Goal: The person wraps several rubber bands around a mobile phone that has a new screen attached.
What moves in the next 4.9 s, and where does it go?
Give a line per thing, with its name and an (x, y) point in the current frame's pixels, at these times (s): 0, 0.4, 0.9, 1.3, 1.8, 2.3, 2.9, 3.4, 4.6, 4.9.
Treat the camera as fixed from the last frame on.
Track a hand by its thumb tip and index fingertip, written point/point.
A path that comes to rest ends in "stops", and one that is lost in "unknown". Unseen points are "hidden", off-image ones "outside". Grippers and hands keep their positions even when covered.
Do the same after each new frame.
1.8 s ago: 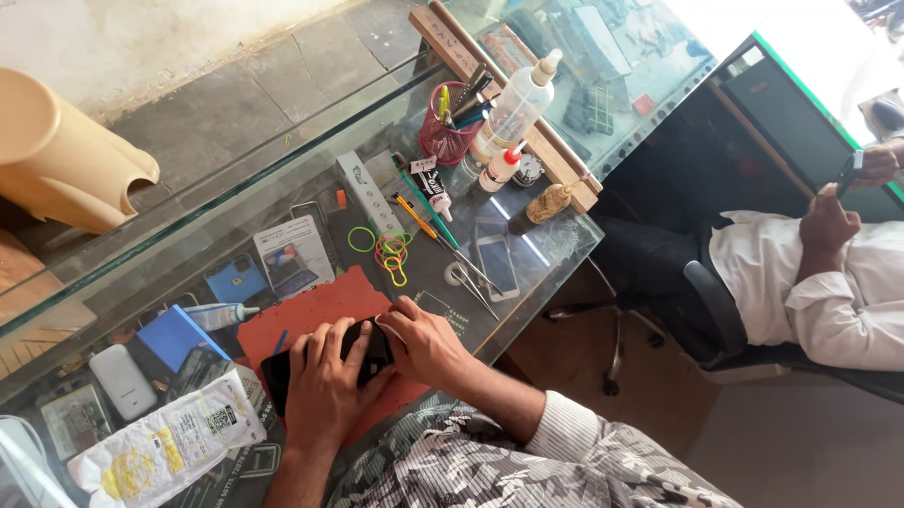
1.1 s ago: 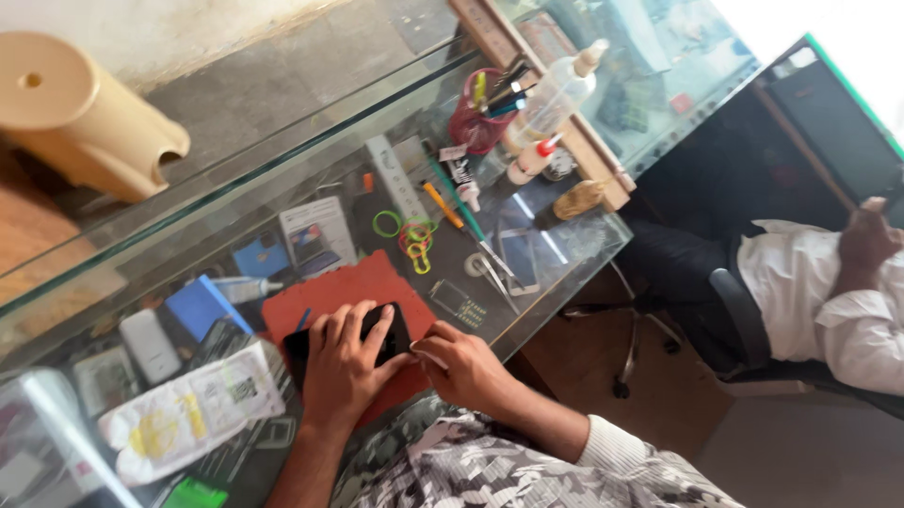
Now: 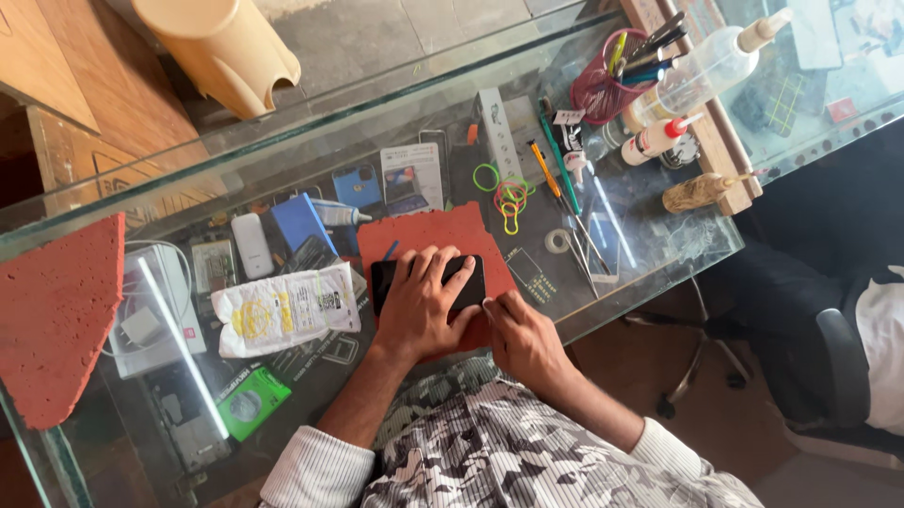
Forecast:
black smartphone: (428, 284) (428, 285) (428, 287) (429, 285) (428, 287) (428, 285) (435, 277) (433, 298) (432, 307) (431, 307)
pink cleaning cloth: (493, 316) (494, 307) (498, 318) (498, 324) (498, 317) (499, 328) (517, 297) (471, 262) (448, 256) (447, 254)
left hand: (474, 305)/(467, 259) (473, 307)/(468, 260) (474, 309)/(467, 258) (475, 311)/(468, 260) (474, 308)/(466, 260) (474, 308)/(466, 258) (461, 294)/(428, 257) (434, 259)/(414, 246) stops
right hand: (495, 319)/(485, 298) (495, 312)/(486, 294) (495, 319)/(484, 298) (496, 322)/(485, 306) (497, 315)/(486, 294) (497, 321)/(486, 304) (507, 290)/(500, 276) (469, 263)/(457, 247) (456, 268)/(446, 251) (455, 268)/(440, 252)

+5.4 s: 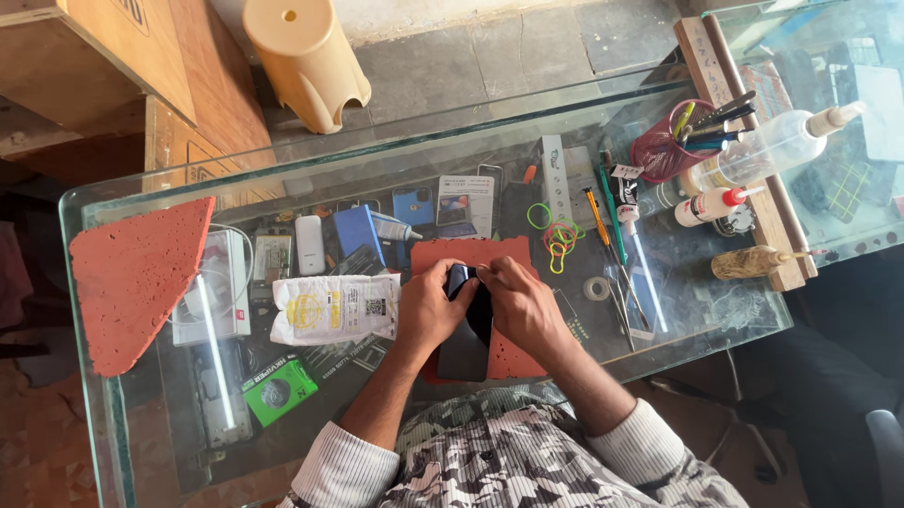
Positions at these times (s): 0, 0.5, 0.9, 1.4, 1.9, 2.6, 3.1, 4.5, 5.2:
black smartphone: (468, 323) (466, 321) (467, 322) (466, 318) (487, 354) (491, 337) (465, 322) (459, 329) (459, 330)
pink cleaning cloth: (487, 275) (501, 310) (499, 283) (526, 330) (548, 330) (549, 328) (542, 315) (492, 284) (497, 289)
left hand: (476, 281)/(465, 267) (476, 280)/(462, 267) (476, 279)/(462, 267) (472, 277)/(464, 265) (485, 325)/(471, 293) (494, 320)/(477, 289) (481, 275)/(475, 261) (480, 289)/(472, 273) (481, 288)/(470, 273)
right hand: (492, 288)/(482, 270) (501, 310)/(494, 290) (503, 298)/(494, 280) (511, 337)/(499, 325) (530, 324)/(522, 310) (531, 324)/(522, 310) (531, 310)/(523, 297) (506, 296)/(492, 281) (512, 299)/(500, 289)

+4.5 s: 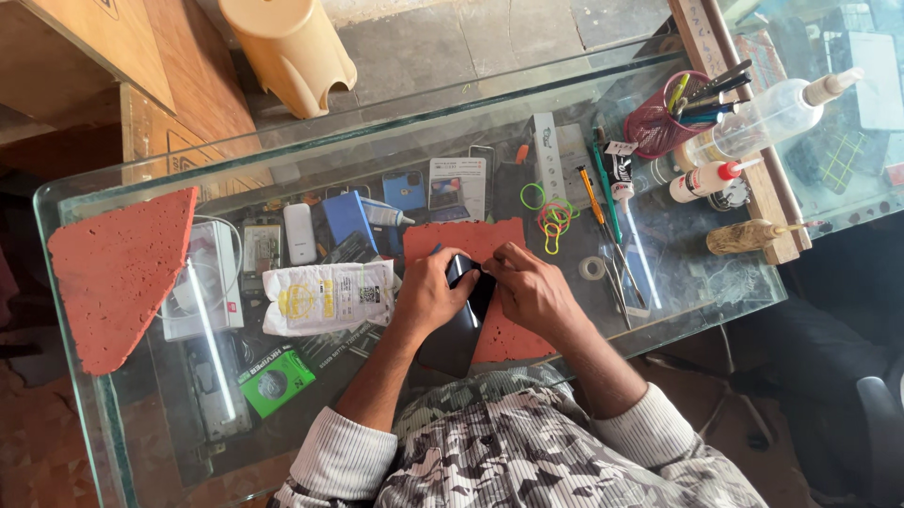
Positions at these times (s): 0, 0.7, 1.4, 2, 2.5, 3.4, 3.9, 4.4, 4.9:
black smartphone: (456, 316) (456, 317) (485, 322) (504, 360) (506, 337) (468, 296) (467, 295) (449, 294) (448, 294)
pink cleaning cloth: (487, 270) (492, 274) (540, 325) (570, 371) (571, 348) (556, 380) (563, 377) (539, 345) (576, 306)
left hand: (476, 275)/(467, 259) (477, 274)/(465, 259) (487, 280)/(477, 258) (503, 329)/(494, 300) (520, 326)/(485, 271) (455, 259)/(455, 250) (455, 263)/(454, 253) (442, 276)/(432, 252) (450, 272)/(446, 265)
right hand: (502, 281)/(488, 266) (508, 284)/(496, 274) (517, 327)/(512, 307) (523, 370)/(530, 356) (526, 345)/(541, 344) (530, 383)/(522, 373) (527, 370)/(527, 369) (503, 340)/(512, 342) (575, 264)/(573, 247)

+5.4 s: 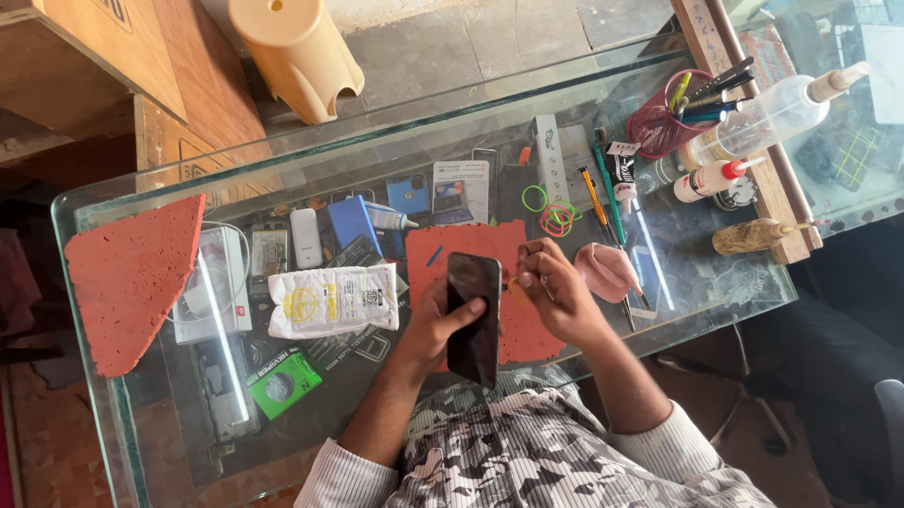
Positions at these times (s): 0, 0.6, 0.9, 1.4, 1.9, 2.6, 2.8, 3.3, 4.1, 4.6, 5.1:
black smartphone: (473, 317) (460, 324) (470, 329) (455, 332) (460, 322) (462, 304) (464, 311) (482, 299) (586, 439) (563, 374) (554, 364)
yellow rubber band: (525, 277) (508, 289) (505, 283) (495, 300) (524, 295) (511, 340) (513, 343) (550, 315) (664, 435) (624, 386) (619, 375)
left hand: (482, 298)/(490, 272) (468, 310)/(485, 279) (476, 319)/(485, 304) (452, 318)/(465, 312) (463, 305)/(474, 295) (468, 297)/(461, 271) (470, 303)/(466, 275) (459, 306)/(459, 297) (517, 439)/(515, 387) (466, 344)/(468, 316) (462, 354)/(464, 311)
right hand: (521, 279)/(522, 281) (513, 291)/(516, 281) (511, 285)/(515, 277) (504, 286)/(500, 289) (631, 299)/(591, 282) (496, 349)/(495, 341) (501, 350)/(504, 349) (539, 315)/(539, 315) (658, 440)/(659, 433) (617, 395)/(620, 372) (610, 381)/(616, 375)

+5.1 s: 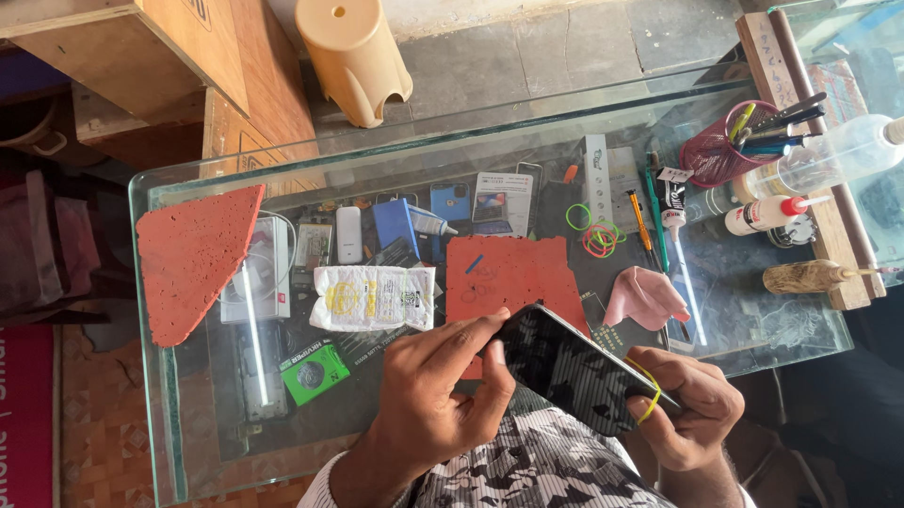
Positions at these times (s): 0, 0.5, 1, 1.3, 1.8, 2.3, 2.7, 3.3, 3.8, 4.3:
black smartphone: (582, 374) (580, 376) (578, 393) (629, 477) (510, 330) (526, 319) (485, 305) (504, 312) (490, 340) (495, 306)
yellow rubber band: (650, 391) (647, 395) (655, 401) (708, 456) (550, 314) (531, 319) (536, 278) (554, 275) (525, 325) (506, 269)
left hand: (493, 354)/(499, 312) (501, 339)/(498, 315) (487, 396)/(507, 345) outside/(566, 449) (503, 356)/(504, 330) (511, 334)/(516, 336) (490, 274)/(512, 277) (489, 274)/(523, 295) (529, 321)/(519, 344) (483, 267)/(517, 281)
right hand: (637, 398)/(643, 393) (633, 404)/(639, 392) (645, 407)/(646, 411) (710, 473)/(704, 465) (553, 330)/(554, 321) (536, 336)/(549, 309) (628, 269)/(632, 308) (552, 275)/(558, 234) (529, 333)/(523, 309) (540, 284)/(543, 273)

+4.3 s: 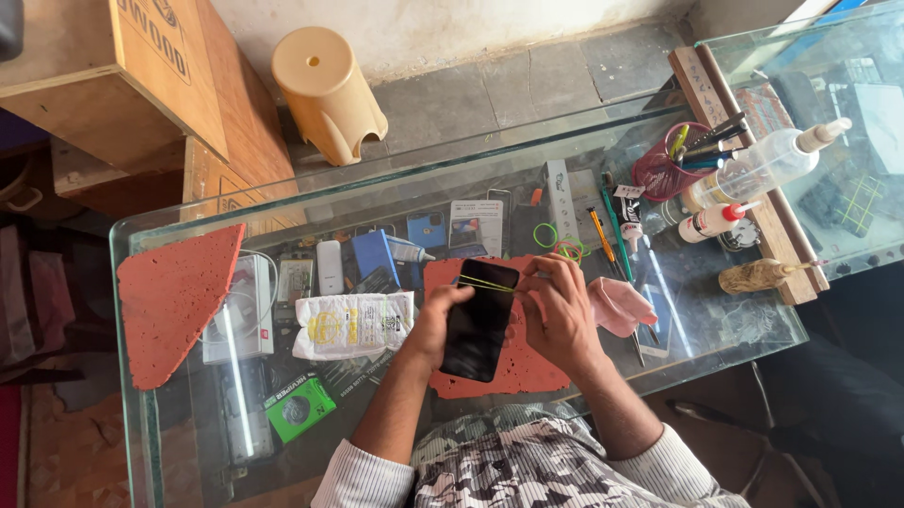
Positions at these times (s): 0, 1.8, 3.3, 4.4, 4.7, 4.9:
black smartphone: (479, 320) (386, 322) (505, 340) (427, 298) (427, 299) (436, 296)
yellow rubber band: (487, 284) (381, 290) hidden (423, 257) stops
lime green rubber band: (545, 234) (594, 289) hidden (550, 290) stops
left hand: (465, 284)/(499, 295) (372, 305)/(428, 301) (521, 346)/(494, 365) (406, 273)/(450, 294) (406, 274)/(451, 295) (413, 274)/(460, 291)
right hand: (520, 296)/(521, 285) (867, 263)/(853, 276) (509, 356)/(512, 321) (710, 268)/(691, 308) (739, 280)/(706, 298) (782, 300)/(740, 306)

